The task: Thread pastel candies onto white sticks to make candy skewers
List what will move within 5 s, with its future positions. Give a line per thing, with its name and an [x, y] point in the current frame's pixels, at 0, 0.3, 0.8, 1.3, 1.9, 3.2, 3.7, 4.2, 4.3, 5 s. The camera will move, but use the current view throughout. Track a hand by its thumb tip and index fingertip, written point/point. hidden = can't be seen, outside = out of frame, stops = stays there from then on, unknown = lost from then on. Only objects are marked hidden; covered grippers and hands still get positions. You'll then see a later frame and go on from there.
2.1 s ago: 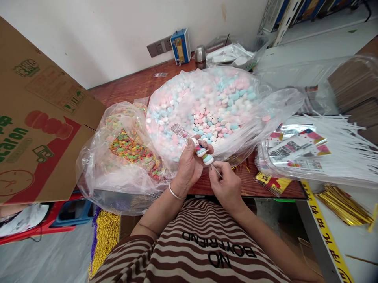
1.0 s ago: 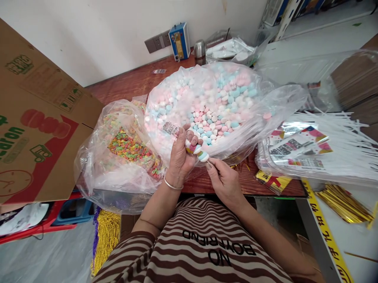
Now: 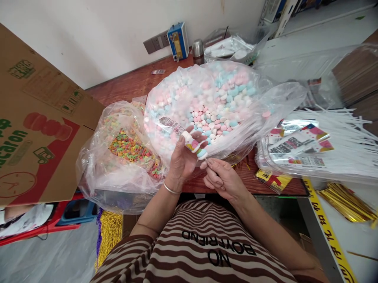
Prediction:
clear printed candy wrapper: [181, 134] [180, 135] [188, 134] [181, 136] [185, 135] [178, 138] [185, 138] [189, 137] [191, 139] [189, 133]
left hand: [186, 132]/[193, 129] [186, 127]/[189, 131] [200, 135]/[204, 139] [188, 124]/[187, 128] [194, 133]/[194, 129] [184, 129]/[186, 125] [193, 134]/[199, 135] [194, 132]/[201, 137] [197, 133]/[202, 137] [192, 132]/[205, 136]

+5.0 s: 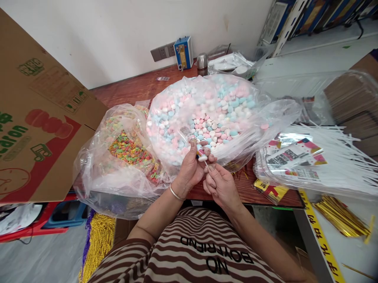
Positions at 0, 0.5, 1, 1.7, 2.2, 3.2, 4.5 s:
pastel candy skewer on white stick: [201, 155] [202, 150] [197, 152] [206, 149] [187, 157] [196, 152] [195, 154]
clear printed candy wrapper: [191, 140] [195, 132] [188, 134] [198, 130] [175, 140] [187, 138] [201, 137]
left hand: [194, 139]/[206, 143] [199, 154]/[194, 150] [195, 155]/[196, 154] [203, 165]/[203, 167] [178, 130]/[183, 129] [195, 155]/[193, 138] [198, 160]/[196, 143]
right hand: [210, 165]/[208, 173] [207, 166]/[206, 169] [206, 163]/[204, 170] [209, 164]/[208, 171] [199, 169]/[193, 177] [204, 163]/[201, 173] [201, 161]/[197, 155]

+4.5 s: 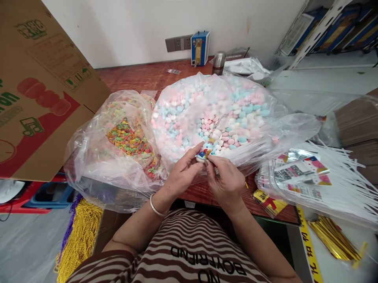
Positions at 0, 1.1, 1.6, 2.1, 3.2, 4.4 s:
clear printed candy wrapper: [213, 138] [218, 135] [213, 137] [208, 130] [186, 138] [194, 132]
left hand: [205, 162]/[205, 143] [205, 159]/[205, 146] [198, 161]/[200, 146] [197, 154]/[196, 143] [197, 146]/[196, 137] [201, 146]/[207, 141]
right hand: [208, 163]/[205, 156] [212, 160]/[210, 160] [203, 162]/[203, 158] [203, 163]/[200, 159] [205, 170]/[200, 178] [206, 165]/[202, 172]

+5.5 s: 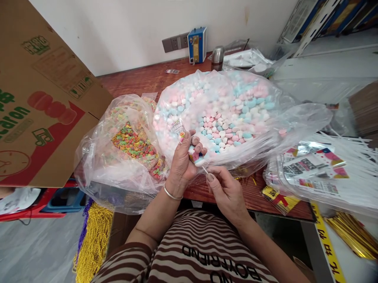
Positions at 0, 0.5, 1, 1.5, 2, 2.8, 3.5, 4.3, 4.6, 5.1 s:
pastel candy skewer on white stick: [197, 157] [201, 164] [203, 162] [204, 162] [200, 156] [199, 154] [202, 148] [212, 144] [197, 152] [202, 161]
clear printed candy wrapper: [185, 138] [194, 145] [194, 143] [198, 144] [187, 141] [191, 138] [196, 138] [211, 132] [187, 138] [195, 146]
left hand: [191, 131]/[194, 132] [203, 138]/[205, 140] [204, 137]/[204, 139] [210, 138]/[209, 141] [198, 133]/[196, 137] [202, 137]/[205, 137] [214, 153]/[214, 148] [204, 153]/[203, 148] [196, 137]/[196, 134] [207, 141]/[205, 145]
right hand: [210, 174]/[206, 174] [210, 170]/[208, 166] [215, 167]/[212, 165] [214, 166]/[210, 166] [210, 176]/[207, 170] [208, 171]/[204, 166] [214, 168]/[209, 164] [213, 171]/[211, 170] [209, 171]/[205, 172] [207, 181]/[202, 184]

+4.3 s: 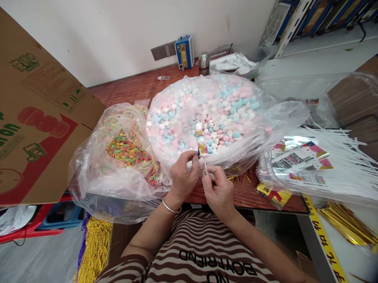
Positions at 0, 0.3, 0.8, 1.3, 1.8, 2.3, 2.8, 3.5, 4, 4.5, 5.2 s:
pastel candy skewer on white stick: [203, 147] [188, 156] [193, 164] [197, 160] [193, 154] [190, 153] [183, 155] [179, 165] [181, 163] [187, 148] [193, 154]
clear printed candy wrapper: [200, 135] [177, 143] [185, 150] [187, 146] [187, 142] [183, 143] [172, 143] [172, 160] [173, 154] [182, 139] [189, 147]
left hand: [195, 156]/[194, 151] [185, 141]/[186, 139] [196, 145]/[196, 148] [190, 143]/[197, 141] [207, 149]/[202, 148] [195, 142]/[194, 142] [192, 143]/[191, 146] [170, 150]/[172, 146] [180, 149]/[184, 147] [188, 164]/[183, 158] [195, 174]/[197, 173]
right hand: [205, 173]/[204, 172] [201, 174]/[198, 175] [200, 183]/[196, 187] [204, 172]/[202, 184] [205, 172]/[201, 176] [201, 176]/[199, 182] [208, 173]/[205, 179] [192, 175]/[193, 181] [190, 174]/[192, 178] [192, 169]/[191, 170] [197, 172]/[196, 180]

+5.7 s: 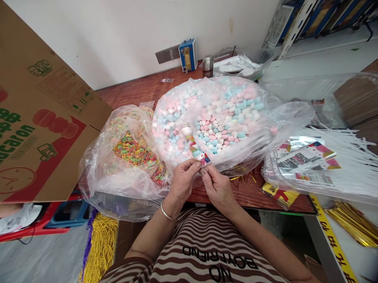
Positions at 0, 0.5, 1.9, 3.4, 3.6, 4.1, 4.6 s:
clear printed candy wrapper: [192, 143] [197, 143] [195, 143] [188, 135] [189, 137] [192, 139] [199, 146]
left hand: [202, 163]/[202, 166] [205, 161]/[203, 163] [197, 155]/[193, 147] [195, 149]/[199, 148] [201, 155]/[204, 152] [200, 162]/[203, 157] [195, 158]/[194, 154]
right hand: [203, 172]/[199, 175] [208, 168]/[208, 159] [200, 151]/[201, 155] [199, 166]/[194, 164] [199, 166]/[196, 166] [201, 172]/[198, 172] [198, 165]/[197, 156]

